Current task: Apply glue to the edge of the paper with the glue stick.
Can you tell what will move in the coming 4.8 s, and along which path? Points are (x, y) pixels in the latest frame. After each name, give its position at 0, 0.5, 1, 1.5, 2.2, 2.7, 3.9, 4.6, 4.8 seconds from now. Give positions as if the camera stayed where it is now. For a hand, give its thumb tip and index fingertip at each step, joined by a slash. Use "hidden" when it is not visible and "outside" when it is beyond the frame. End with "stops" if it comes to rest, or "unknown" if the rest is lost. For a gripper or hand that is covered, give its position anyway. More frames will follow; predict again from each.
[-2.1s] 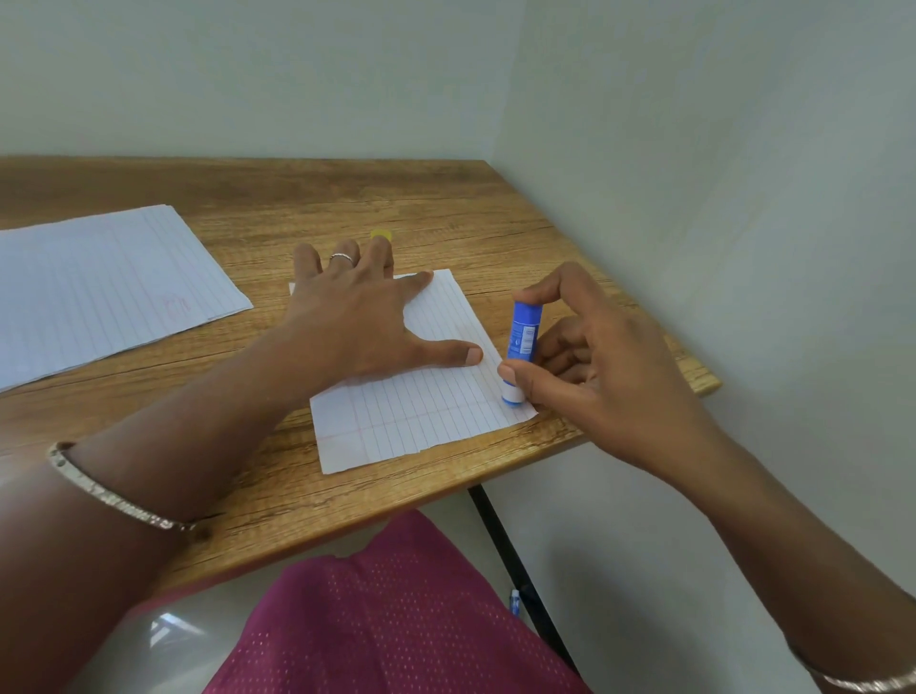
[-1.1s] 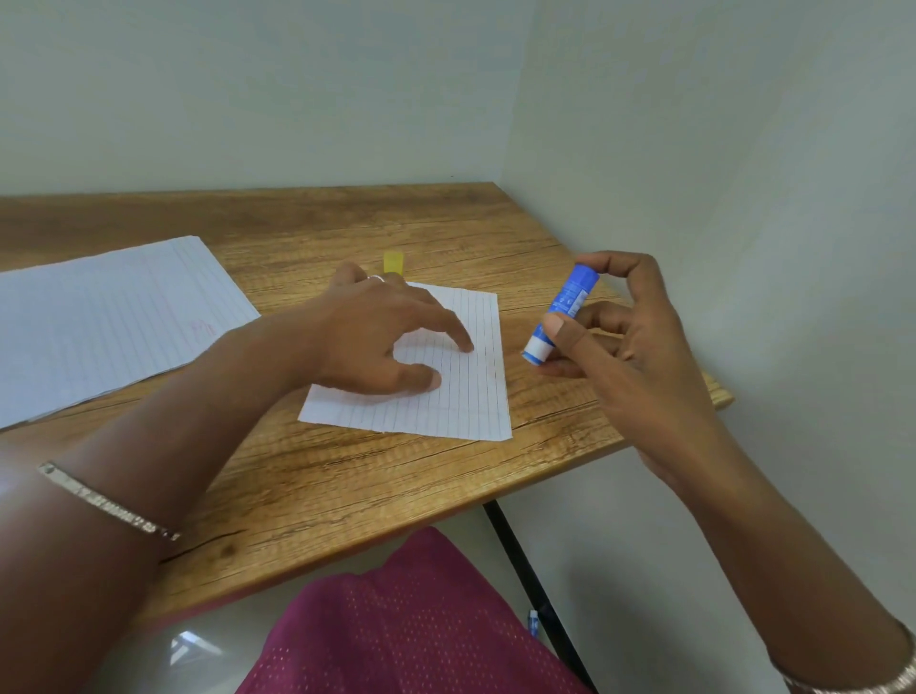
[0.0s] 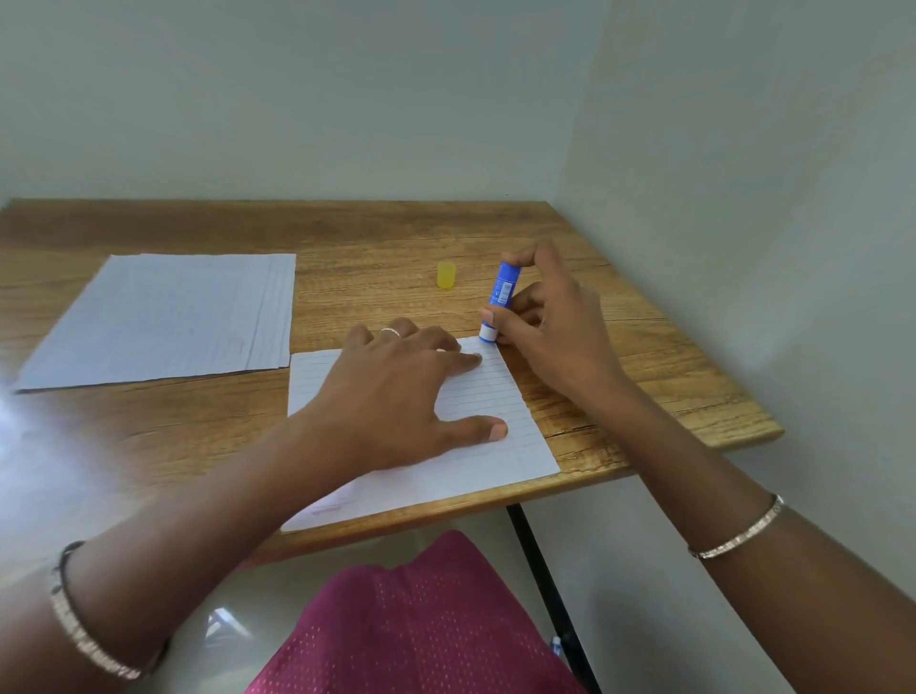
blue glue stick: (499, 299) (501, 302) (491, 303) (521, 324) (490, 301) (516, 320) (512, 343) (522, 368) (529, 384)
right hand: (486, 308)/(509, 265) (486, 311)/(504, 266) (476, 314)/(495, 269) (500, 338)/(527, 288) (473, 312)/(493, 267) (498, 338)/(518, 289) (494, 354)/(513, 304) (506, 385)/(521, 334) (515, 401)/(528, 348)

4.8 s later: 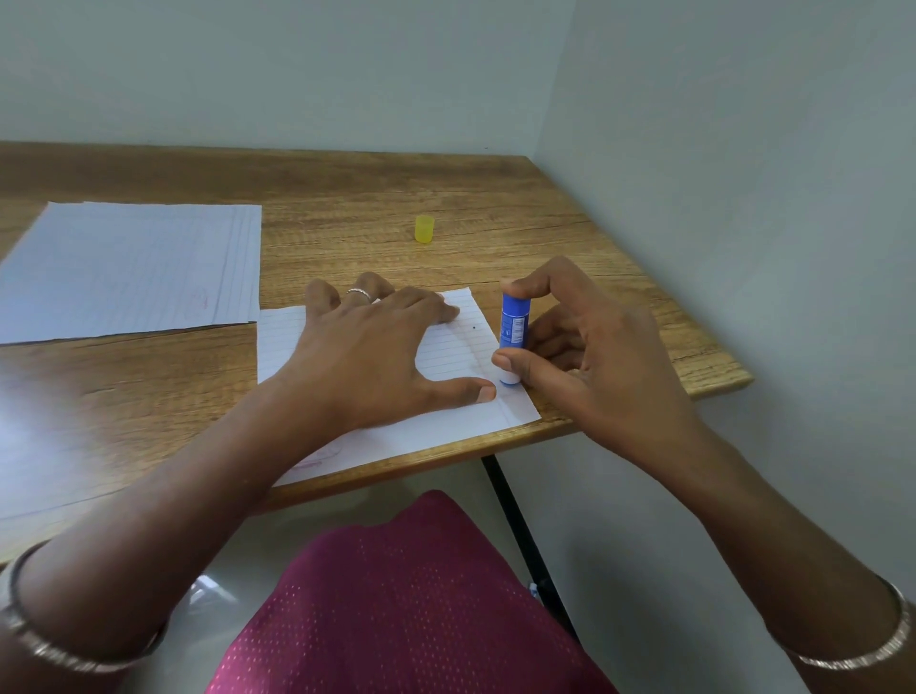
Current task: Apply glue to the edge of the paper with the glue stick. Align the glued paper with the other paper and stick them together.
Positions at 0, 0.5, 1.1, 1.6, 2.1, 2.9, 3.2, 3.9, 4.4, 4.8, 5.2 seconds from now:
blue glue stick: (512, 335) (537, 373) (522, 321) (568, 272) (553, 227) (491, 227) (490, 225) (464, 217) stops
lined paper sheet: (396, 384) (393, 384) (383, 391) (385, 384) (396, 356) (383, 354) stops
lined paper sheet: (129, 269) (129, 269) (129, 269) (129, 269) (129, 269) (129, 269) (62, 241) (48, 233) (109, 210) (180, 33) (363, 204)
left hand: (494, 382)/(454, 298) (493, 379)/(447, 299) (489, 351)/(399, 291) (491, 345)/(412, 285) (462, 289)/(429, 276) (264, 292)/(257, 272) (220, 317)/(211, 277) (114, 285)/(38, 247) outside/(11, 220) (74, 70)/outside (293, 263)/(286, 217)
right hand: (498, 352)/(512, 298) (522, 389)/(539, 328) (502, 334)/(524, 281) (549, 279)/(586, 238) (546, 245)/(558, 227) (478, 232)/(493, 217) (472, 263)/(491, 229) (499, 280)/(510, 250) (404, 287)/(399, 267) (414, 223)/(423, 169) (557, 133)/(498, 183)

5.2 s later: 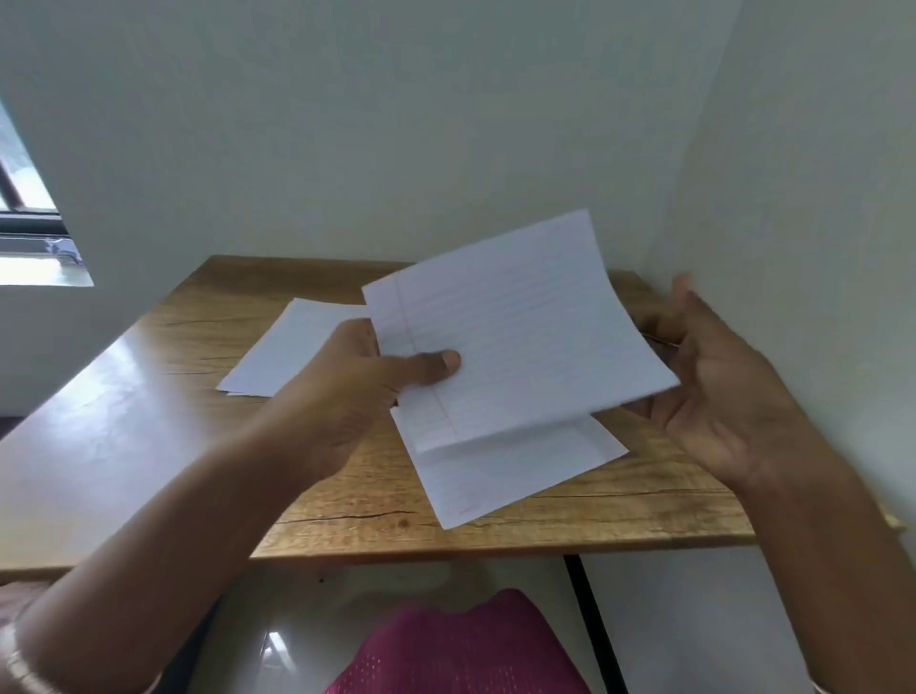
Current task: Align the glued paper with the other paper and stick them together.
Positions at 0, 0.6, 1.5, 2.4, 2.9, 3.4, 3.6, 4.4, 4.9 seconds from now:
lined paper sheet: (512, 332) (545, 403) (496, 416) (488, 421) stops
left hand: (455, 368)/(451, 333) (375, 374)/(372, 354) (361, 371)/(356, 343) (372, 376)/(360, 360) (372, 379)/(360, 360) (375, 376)/(360, 360) (385, 379)/(360, 360) (388, 391)/(355, 348) (383, 382)/(402, 382)
right hand: (668, 282)/(614, 314) (609, 370)/(610, 375) (558, 380)/(554, 389) (547, 382)/(547, 390) (543, 381)/(541, 387) (539, 381)/(538, 385) (539, 381)/(538, 386) (540, 366)/(547, 378) (540, 363)/(550, 377)

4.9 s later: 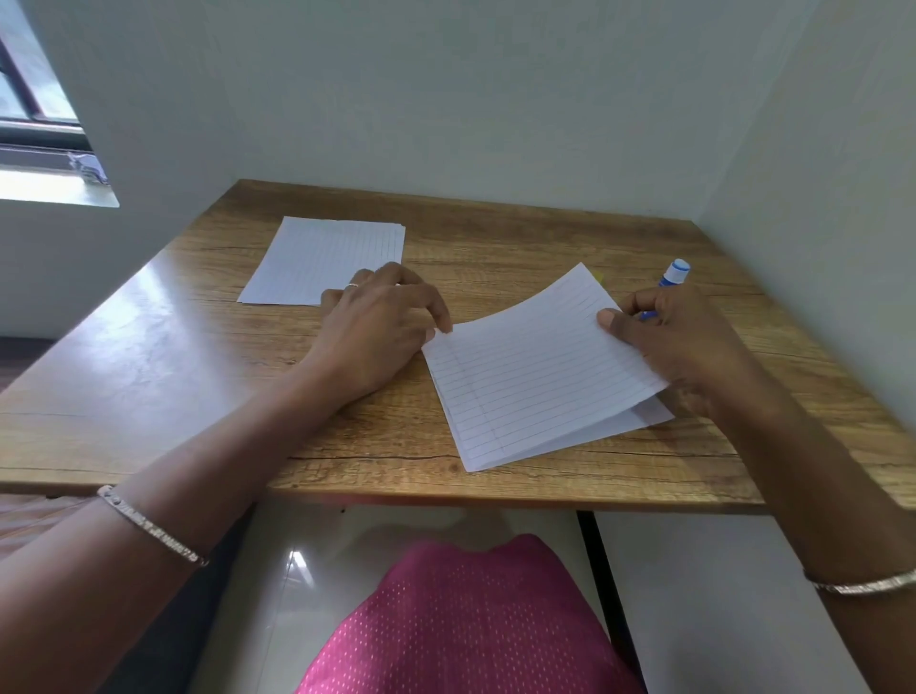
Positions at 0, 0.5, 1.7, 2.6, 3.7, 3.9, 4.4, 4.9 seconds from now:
lined paper sheet: (538, 373) (537, 376) (535, 383) (532, 392) (526, 385) (525, 373) (565, 337) (565, 332)
left hand: (428, 321)/(448, 322) (428, 317)/(447, 328) (469, 384)/(448, 343) (472, 386)/(444, 329) (492, 322)/(466, 322) (498, 314)/(478, 301) (549, 241)/(533, 239) (528, 226)/(529, 225)
right hand: (599, 310)/(607, 327) (599, 316)/(604, 330) (612, 307)/(603, 288) (598, 338)/(555, 298) (646, 371)/(618, 327) (662, 395)/(636, 366) (580, 235)/(580, 238) (561, 230)/(564, 235)

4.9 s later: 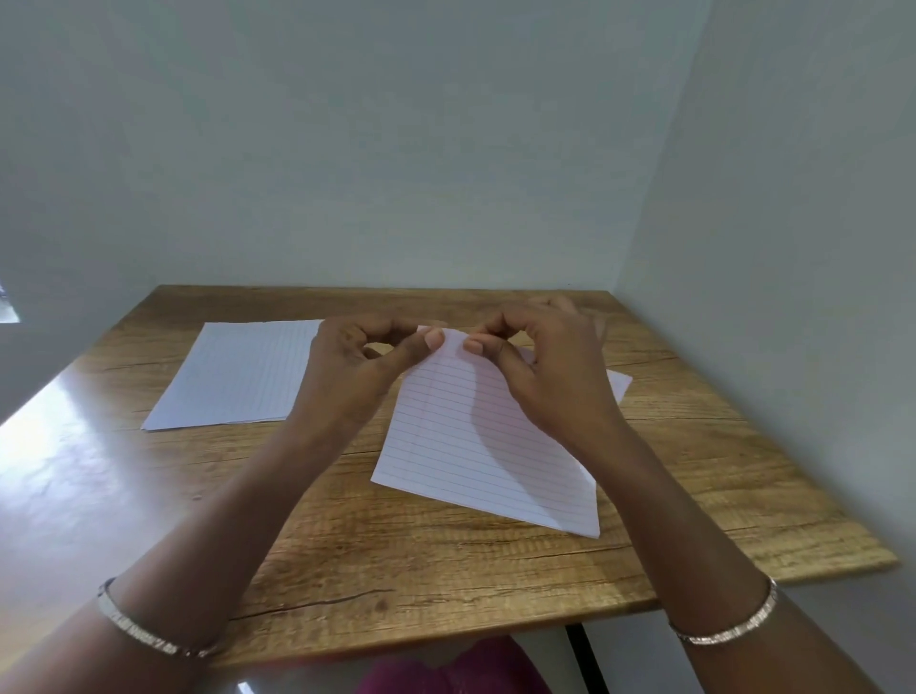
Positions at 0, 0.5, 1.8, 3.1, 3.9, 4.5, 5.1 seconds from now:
lined paper sheet: (487, 434) (493, 435) (488, 422) (480, 485) (474, 477) (480, 451) (478, 427)
left hand: (438, 335)/(440, 332) (449, 344)/(447, 315) (459, 339)/(462, 340) (504, 335)/(502, 341) (476, 325)/(477, 332) (456, 315)/(457, 329) (423, 302)/(430, 325)
right hand: (472, 333)/(476, 338) (505, 350)/(513, 356) (538, 334)/(538, 333) (516, 373)/(520, 376) (523, 380)/(533, 390) (556, 369)/(561, 370) (563, 360)/(558, 357)

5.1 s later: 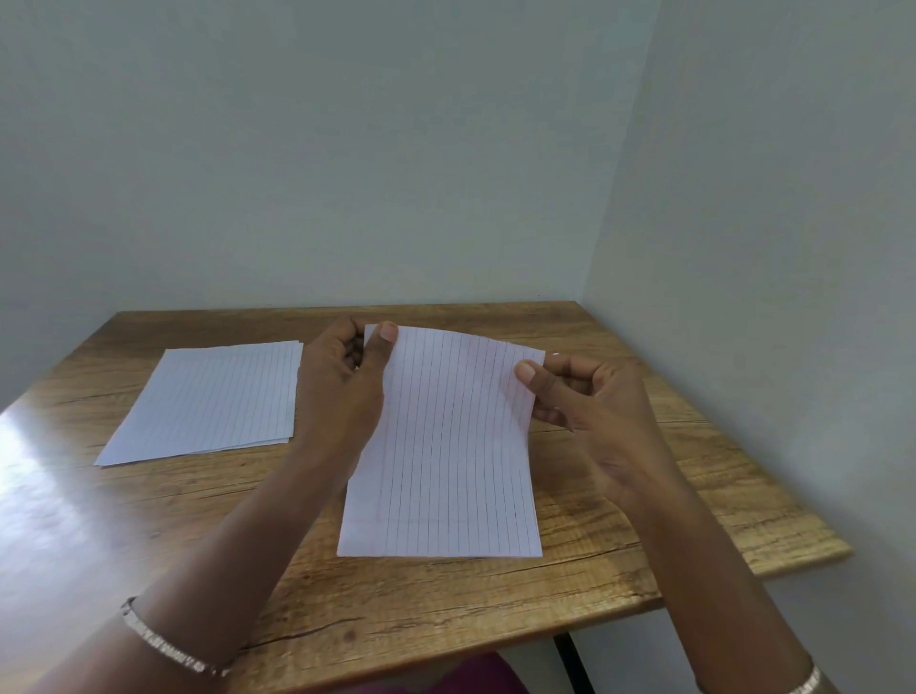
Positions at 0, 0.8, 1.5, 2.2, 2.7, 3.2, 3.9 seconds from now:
lined paper sheet: (447, 444) (446, 504) (449, 465) (450, 443) (449, 435) (454, 424) (448, 403)
left hand: (386, 321)/(395, 344) (453, 361)/(452, 370) (415, 339)/(419, 348) (388, 329)/(394, 345) (381, 328)/(389, 340) (374, 328)/(386, 341) (355, 329)/(366, 346)
right hand: (527, 373)/(523, 369) (474, 406)/(473, 409) (494, 402)/(494, 410) (531, 392)/(531, 400) (549, 384)/(543, 395) (539, 394)/(537, 403) (539, 409)/(543, 407)

